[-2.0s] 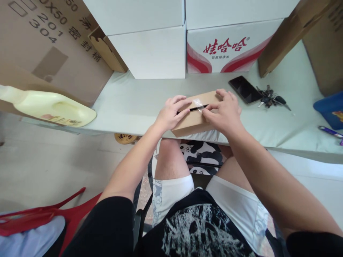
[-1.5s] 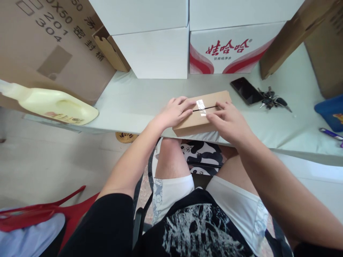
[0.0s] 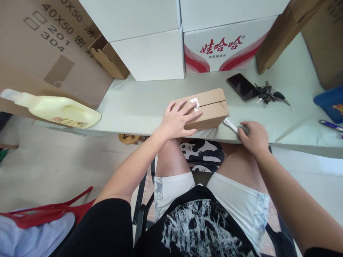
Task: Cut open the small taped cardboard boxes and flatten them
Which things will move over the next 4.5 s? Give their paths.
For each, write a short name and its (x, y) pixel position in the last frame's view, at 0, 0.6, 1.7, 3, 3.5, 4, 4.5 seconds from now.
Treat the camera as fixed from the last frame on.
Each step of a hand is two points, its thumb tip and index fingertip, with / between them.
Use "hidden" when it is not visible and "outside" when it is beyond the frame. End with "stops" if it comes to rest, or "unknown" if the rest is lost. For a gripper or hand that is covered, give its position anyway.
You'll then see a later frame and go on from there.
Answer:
white utility knife: (235, 128) (267, 103) (232, 88) (225, 92) (218, 92) stops
right hand: (239, 128)/(238, 123) (254, 110)/(258, 113) (217, 86)/(219, 91) (202, 96)/(209, 101) (197, 92)/(204, 102) stops

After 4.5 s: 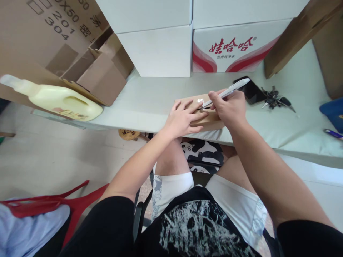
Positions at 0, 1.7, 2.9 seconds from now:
left hand: (201, 127)/(206, 114) (200, 128)/(206, 105) (190, 130)/(187, 123)

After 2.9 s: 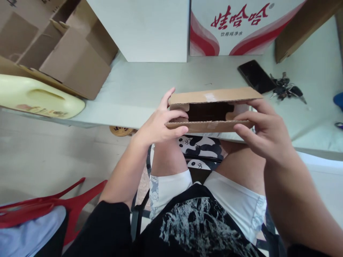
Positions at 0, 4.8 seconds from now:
small brown cardboard box: (212, 112) (224, 129)
left hand: (190, 132)/(185, 121) (173, 138)/(161, 131)
right hand: (230, 126)/(231, 125) (236, 163)/(228, 160)

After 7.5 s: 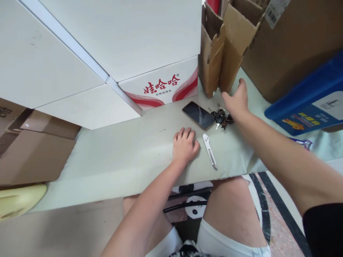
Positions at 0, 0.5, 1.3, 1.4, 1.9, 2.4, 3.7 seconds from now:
small brown cardboard box: (237, 43) (159, 141) stops
small brown cardboard box: (33, 157) (33, 157) (33, 157) (33, 157) (35, 161) (56, 161) (142, 152)
left hand: (195, 141)/(194, 133) (192, 139)/(193, 129) (71, 167)/(70, 157) (47, 172)/(37, 164) (20, 170)/(13, 174) (42, 179)/(34, 185) (120, 189)/(111, 187)
right hand: (222, 97)/(238, 81) (185, 137)/(184, 124) (176, 148)/(181, 141) stops

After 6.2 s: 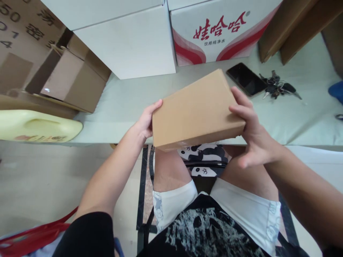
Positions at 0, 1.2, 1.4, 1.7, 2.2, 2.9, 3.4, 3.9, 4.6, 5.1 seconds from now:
white utility knife: hidden hidden hidden hidden hidden (250, 114) (307, 81) (222, 97) (218, 98) (217, 99)
small brown cardboard box: (197, 111) (209, 130) (206, 115) (201, 115) (206, 116) (209, 115) (207, 117) (202, 119) stops
left hand: (166, 102)/(175, 111) (177, 109)/(179, 128) (180, 118)/(178, 128) (161, 97)/(161, 106) (193, 117)/(197, 111) (192, 112)/(193, 114) (189, 117)/(193, 107) (189, 119)/(194, 114) stops
right hand: (225, 164)/(225, 108) (233, 113)/(234, 106) (229, 101)/(232, 100) (223, 101)/(226, 101) (221, 99)/(221, 101) (244, 121)/(249, 119) (252, 80)/(250, 92) (201, 104)/(200, 110) (199, 104)/(198, 113) (200, 105)/(200, 113)

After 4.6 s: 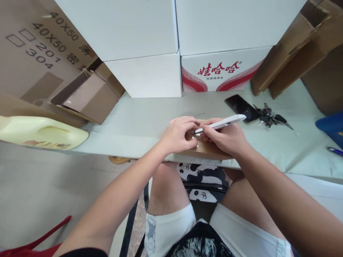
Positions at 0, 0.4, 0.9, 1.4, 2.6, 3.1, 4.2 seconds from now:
white utility knife: (220, 125) (219, 125) (219, 125) (225, 123) (281, 142) (243, 138) hidden
small brown cardboard box: (205, 141) (205, 142) (205, 142) (206, 143) (211, 139) (210, 138) (216, 146)
left hand: (193, 139)/(199, 135) (194, 139)/(200, 134) (193, 140)/(199, 135) (193, 139)/(198, 135) (192, 129)/(191, 117) (192, 122)/(188, 119) (183, 153)/(183, 146)
right hand: (203, 128)/(202, 135) (204, 128)/(203, 135) (206, 127)/(205, 136) (211, 129)/(210, 136) (261, 137)/(262, 130) (245, 142)/(241, 132) (237, 165)/(228, 149)

